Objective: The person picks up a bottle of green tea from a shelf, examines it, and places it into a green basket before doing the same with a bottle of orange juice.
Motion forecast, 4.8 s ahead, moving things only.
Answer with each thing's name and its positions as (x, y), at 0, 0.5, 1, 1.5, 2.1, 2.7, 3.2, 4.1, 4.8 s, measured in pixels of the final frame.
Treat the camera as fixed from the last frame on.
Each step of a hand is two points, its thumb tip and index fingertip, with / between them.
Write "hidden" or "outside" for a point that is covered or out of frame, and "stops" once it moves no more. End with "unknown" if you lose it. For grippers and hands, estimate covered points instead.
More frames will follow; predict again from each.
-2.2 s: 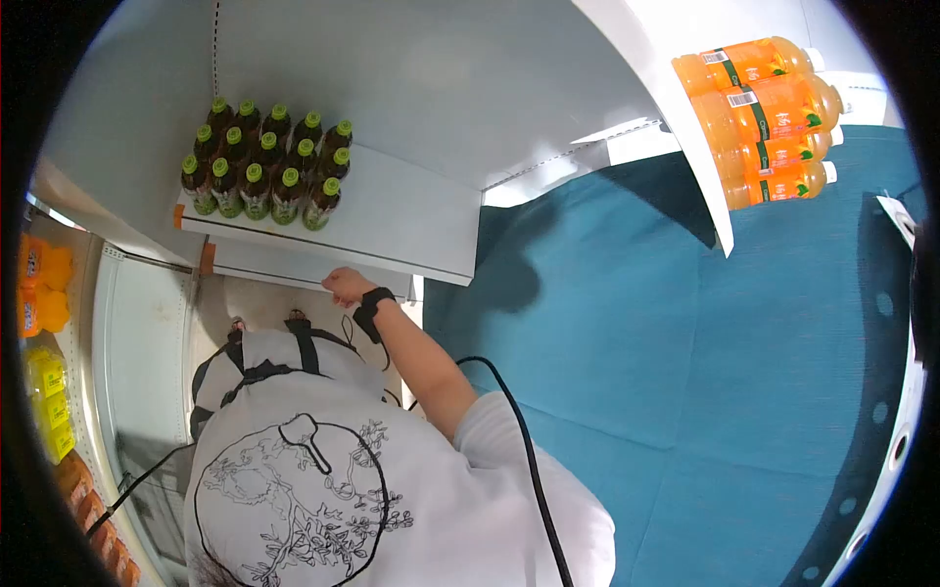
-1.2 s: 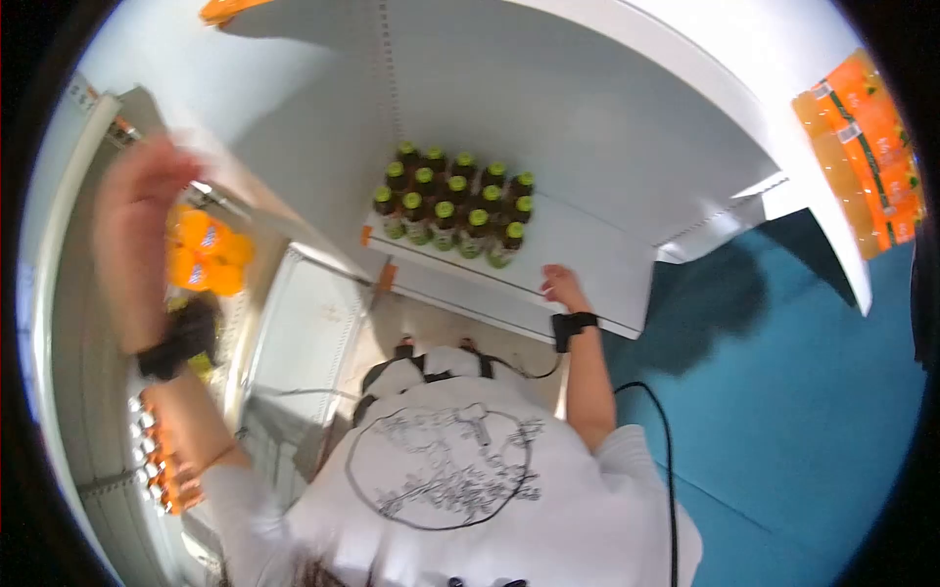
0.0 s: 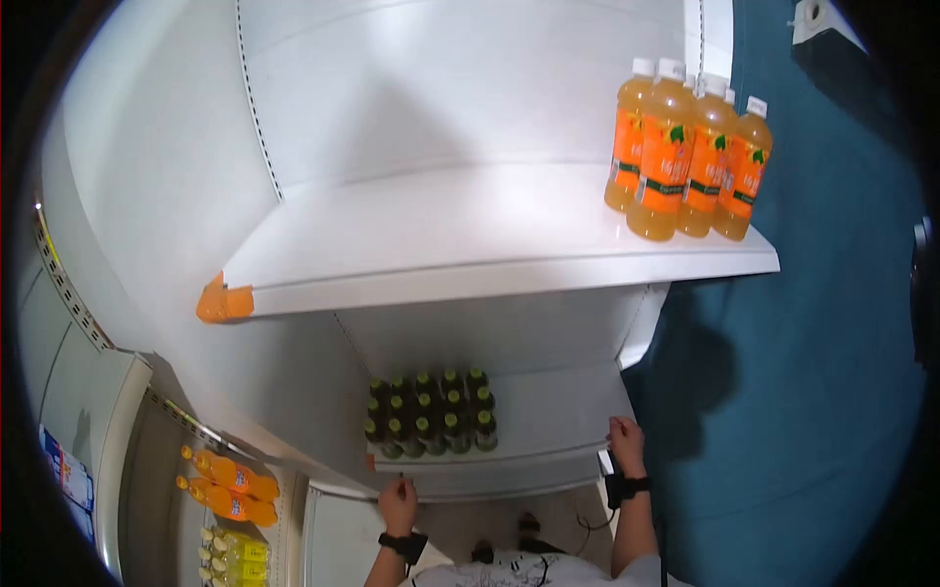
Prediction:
left hand: (409, 482)/(408, 483) (449, 501)/(449, 501) (516, 438)/(511, 438) (571, 261)/(555, 253) (635, 250)/(594, 216) outside/(740, 513) (586, 566)/(622, 522) (590, 531)/(634, 500) (626, 532)/(702, 505)
right hand: (612, 420)/(609, 422) (645, 380)/(638, 380) (713, 320)/(704, 304) (682, 235)/(677, 201) (684, 319)/(676, 296) (602, 545)/(598, 530) (607, 555)/(601, 541) (600, 569)/(593, 552) (610, 543)/(607, 521)

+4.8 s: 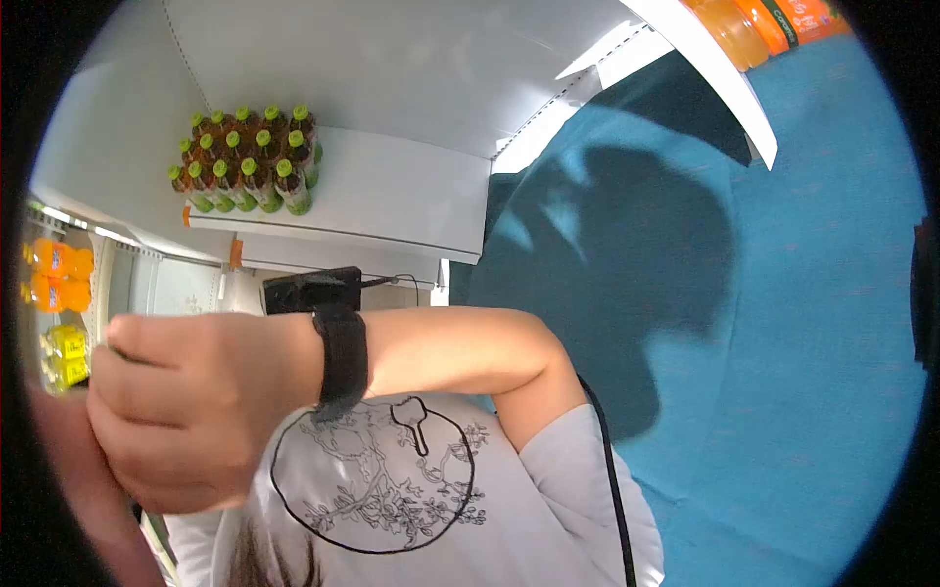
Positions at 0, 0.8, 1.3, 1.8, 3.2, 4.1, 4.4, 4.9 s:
right hand: (155, 469)/(132, 430) (114, 441)/(81, 395) (109, 487)/(74, 441) (123, 548)/(104, 510) unknown

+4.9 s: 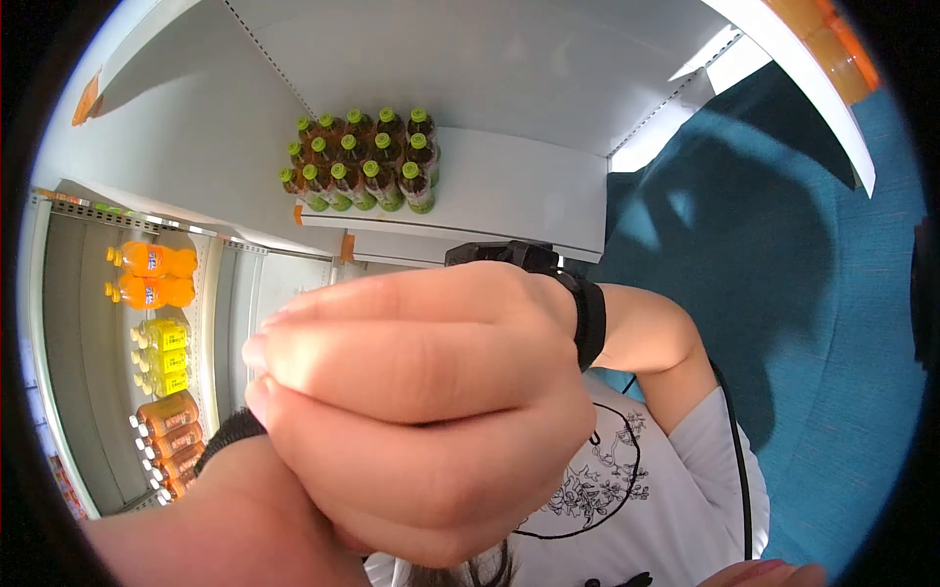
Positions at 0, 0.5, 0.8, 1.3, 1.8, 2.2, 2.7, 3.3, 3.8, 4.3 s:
right hand: (322, 466)/(319, 444) (340, 481)/(346, 443) (339, 485)/(333, 453) (323, 464)/(319, 436) (352, 497)/(337, 461) (387, 468)/(350, 444) (447, 586)/(417, 498) (438, 544)/(433, 527) (461, 562)/(494, 570) (411, 438)/(369, 368)

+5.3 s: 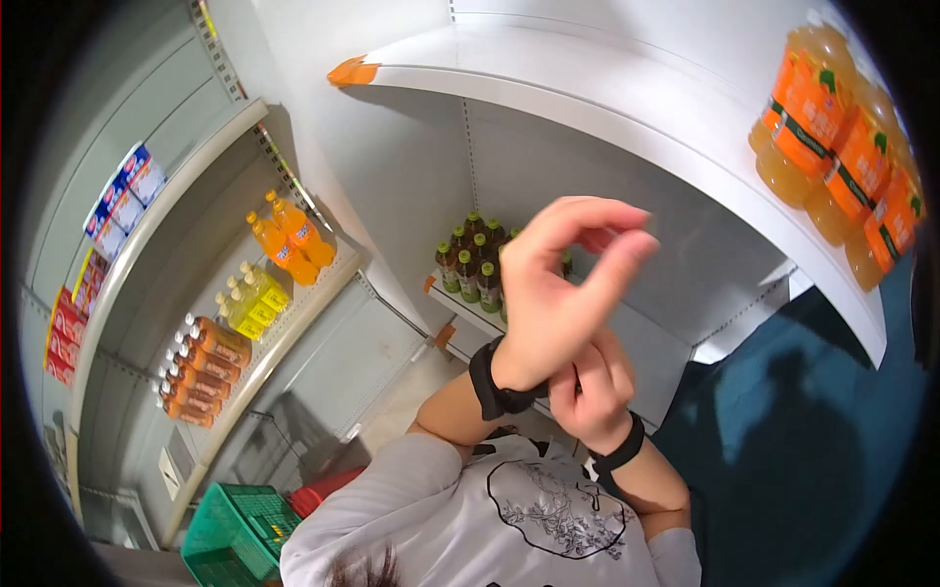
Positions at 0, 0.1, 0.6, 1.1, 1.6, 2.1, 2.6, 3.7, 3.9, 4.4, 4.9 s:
left hand: (633, 241)/(629, 212) (603, 232)/(600, 223) (598, 265)/(598, 258) (603, 275)/(606, 260) (583, 262)/(598, 245) (608, 266)/(627, 257) (659, 299)/(667, 286) (759, 403)/(786, 342) (781, 507)/(817, 451) (778, 388)/(808, 362) (790, 90)/(762, 73)
right hand: (556, 353)/(565, 330) (561, 343)/(568, 324) (626, 266)/(629, 250) (629, 272)/(630, 261) (648, 267)/(657, 266) (679, 276)/(683, 275) (684, 302)/(684, 291) (763, 584)/(809, 563) (755, 582)/(804, 568) (839, 260)/(849, 285) (836, 135)/(840, 155)

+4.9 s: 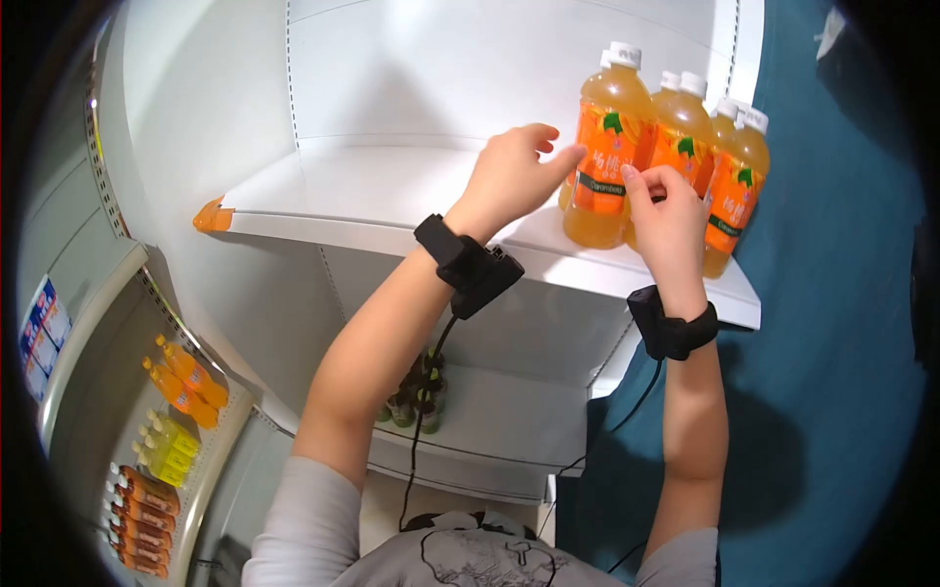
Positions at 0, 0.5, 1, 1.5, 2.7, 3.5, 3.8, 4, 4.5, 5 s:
orange-labeled carambola juice bottle with white cap: (607, 150) (609, 148) (613, 133) (552, 346) (487, 416) (486, 396) (486, 396) (483, 403) stops
left hand: (576, 151)/(552, 143) (613, 164)/(596, 160) (616, 155)/(598, 149) (556, 379)/(546, 334) (479, 426)/(477, 409) (480, 409)/(476, 394) (474, 409)/(463, 393) (472, 421)/(462, 414) (523, 386)/(519, 383) (642, 237)/(623, 229)
right hand: (628, 172)/(641, 184) (614, 171)/(621, 184) (619, 162)/(623, 175) (555, 370)/(568, 337) (486, 428)/(493, 420) (487, 413)/(494, 404) (485, 416)/(496, 404) (488, 429)/(497, 423) (567, 377)/(555, 393) (681, 273)/(687, 260)

